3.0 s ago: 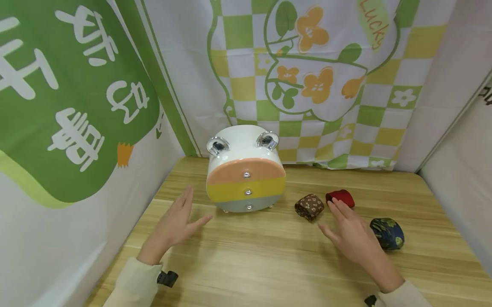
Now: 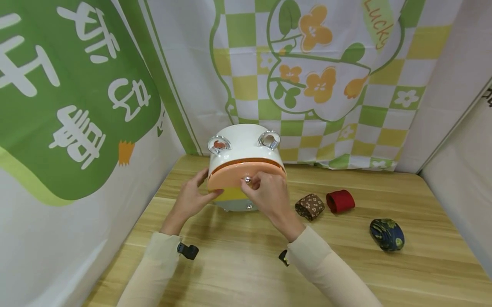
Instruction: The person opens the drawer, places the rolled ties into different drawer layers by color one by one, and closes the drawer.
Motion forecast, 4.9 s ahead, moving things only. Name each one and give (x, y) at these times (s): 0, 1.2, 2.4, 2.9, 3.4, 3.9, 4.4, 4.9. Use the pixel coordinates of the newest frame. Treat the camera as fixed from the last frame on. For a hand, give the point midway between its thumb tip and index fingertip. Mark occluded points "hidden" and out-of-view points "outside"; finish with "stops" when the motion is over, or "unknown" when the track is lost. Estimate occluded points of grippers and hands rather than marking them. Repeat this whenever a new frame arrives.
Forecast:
orange drawer: (245, 174) (247, 186) (250, 193) stops
right hand: (241, 185) (242, 199) (248, 214) (277, 216) (319, 213) (335, 211) (332, 210) (333, 206)

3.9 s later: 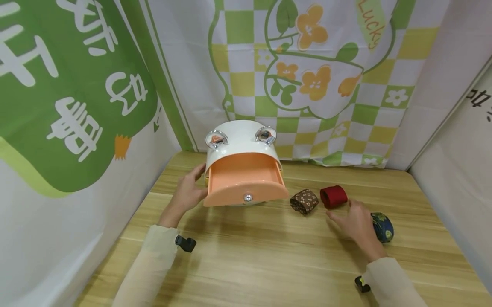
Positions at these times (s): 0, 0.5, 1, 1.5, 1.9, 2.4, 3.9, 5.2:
red rolled tie: (334, 196) (334, 196) (333, 196) (333, 195) (332, 190) (328, 185) (286, 159) (245, 168)
right hand: (328, 205) (326, 205) (327, 201) (328, 197) (326, 191) (322, 187) (283, 161) (243, 170)

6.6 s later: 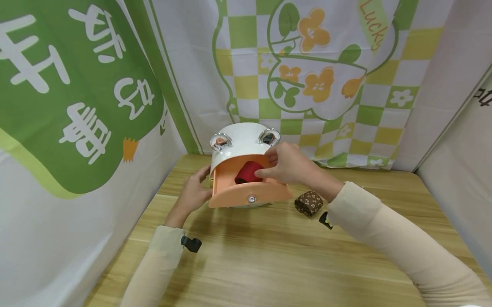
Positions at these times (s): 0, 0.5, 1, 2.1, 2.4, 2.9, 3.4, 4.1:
orange drawer: (250, 191) (250, 191) (250, 191) (250, 190) (250, 187) (248, 179) (247, 172) (247, 168)
right hand: (253, 167) (257, 178) (254, 203) (246, 203) (246, 199) (244, 190) (246, 184) (244, 178)

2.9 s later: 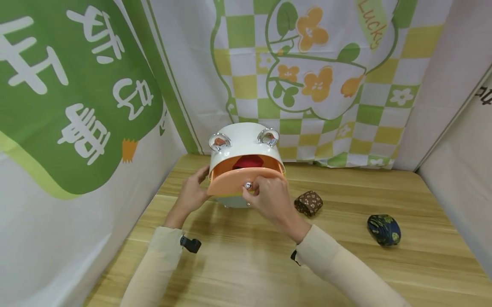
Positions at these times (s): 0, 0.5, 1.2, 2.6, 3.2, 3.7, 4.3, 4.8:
orange drawer: (247, 179) (245, 172) (246, 168) stops
yellow drawer: hidden (236, 189) (236, 189) (236, 189) (244, 187) (244, 187) (245, 188) (248, 191)
left hand: (209, 176) (214, 175) (214, 175) (211, 164) stops
right hand: (243, 190) (245, 184) (243, 178) (247, 192) (243, 193) (242, 193) (243, 193) (243, 198)

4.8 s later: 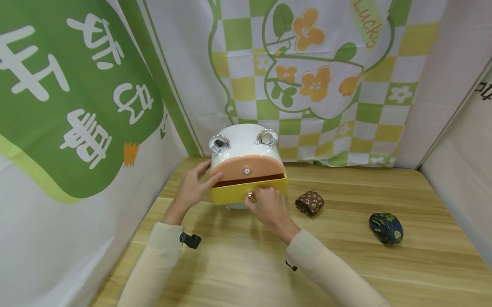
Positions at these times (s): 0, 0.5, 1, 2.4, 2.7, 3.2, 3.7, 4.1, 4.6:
yellow drawer: (248, 191) (249, 195) (249, 199) (251, 205) stops
right hand: (244, 198) (247, 204) (247, 211) (247, 219) (247, 220) (262, 231) (302, 219) (310, 207) (306, 208)

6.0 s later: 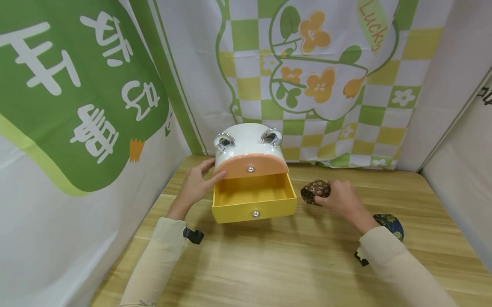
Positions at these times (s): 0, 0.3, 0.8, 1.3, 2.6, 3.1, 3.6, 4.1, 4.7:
brown floral rolled tie: (315, 192) (317, 185) (311, 172) (287, 171) (258, 188) stops
right hand: (313, 192) (313, 189) (310, 177) (285, 175) (259, 193) (257, 193) (261, 194) (265, 191) (258, 215)

